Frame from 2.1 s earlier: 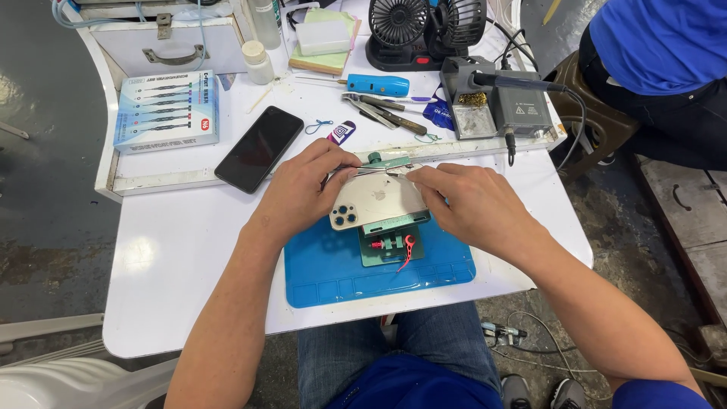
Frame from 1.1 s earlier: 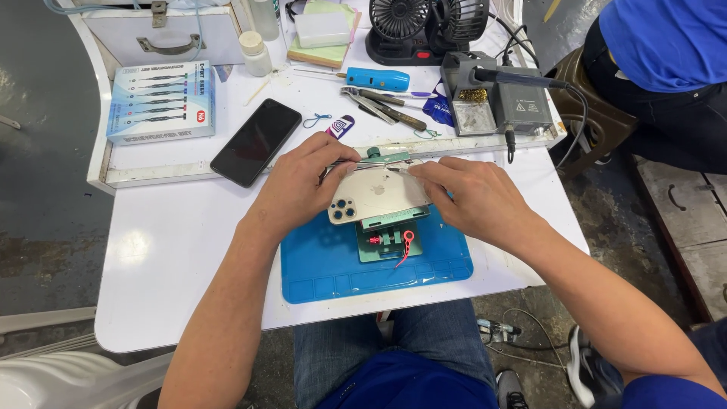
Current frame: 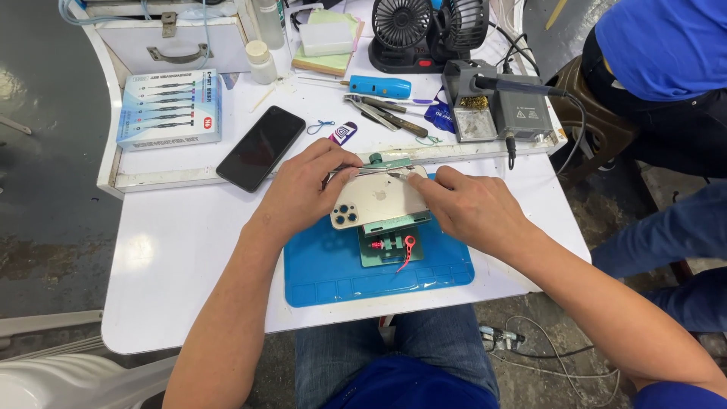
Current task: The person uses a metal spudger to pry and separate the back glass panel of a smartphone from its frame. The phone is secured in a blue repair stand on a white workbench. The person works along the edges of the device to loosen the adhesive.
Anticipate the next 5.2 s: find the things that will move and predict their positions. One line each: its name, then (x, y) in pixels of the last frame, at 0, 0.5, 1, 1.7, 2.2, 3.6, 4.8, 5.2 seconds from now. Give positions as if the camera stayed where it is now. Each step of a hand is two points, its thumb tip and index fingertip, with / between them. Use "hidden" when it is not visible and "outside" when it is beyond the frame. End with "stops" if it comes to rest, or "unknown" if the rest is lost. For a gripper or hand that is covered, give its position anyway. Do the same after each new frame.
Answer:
metal spudger blade: (413, 181) (416, 181) (413, 180) (420, 181) (446, 164) (453, 168) (422, 184) (430, 192)
right hand: (429, 196)/(415, 183) (432, 191)/(420, 187) (430, 192)/(416, 183) (432, 187)/(417, 181) (440, 163)/(434, 157) (454, 163)/(448, 161) (425, 182)/(418, 177) (438, 192)/(430, 186)

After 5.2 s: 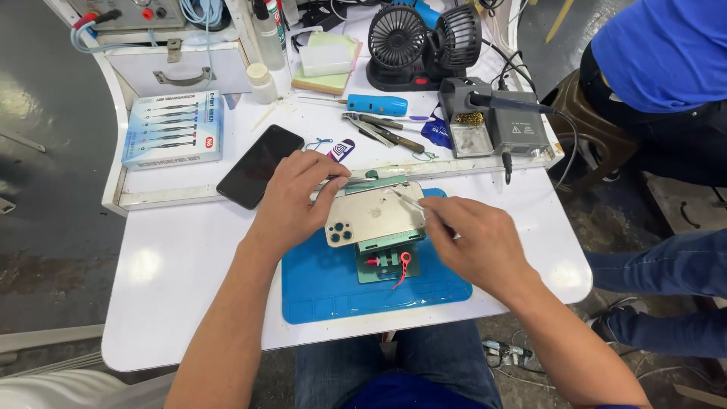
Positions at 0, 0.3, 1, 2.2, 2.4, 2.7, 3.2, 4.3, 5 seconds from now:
metal spudger blade: (423, 210) (427, 208) (425, 211) (430, 204) (437, 204) (440, 203) (455, 191) (452, 198) (433, 196)
thin metal tweezers: (346, 181) (348, 180) (347, 182) (349, 182) (349, 182) (349, 182) (346, 182) (345, 181) (358, 190)
left hand: (344, 179)/(351, 174) (345, 181)/(352, 176) (346, 182)/(353, 176) (346, 181)/(353, 176) (346, 181)/(353, 176) (346, 182)/(353, 176) (345, 180)/(350, 178) (343, 187)/(341, 185) (349, 188)/(356, 185)
right hand: (431, 211)/(423, 205) (433, 209)/(428, 202) (431, 219)/(427, 213) (438, 214)/(433, 204) (443, 213)/(437, 203) (445, 209)/(439, 199) (463, 194)/(456, 184) (451, 202)/(449, 201) (432, 197)/(421, 188)

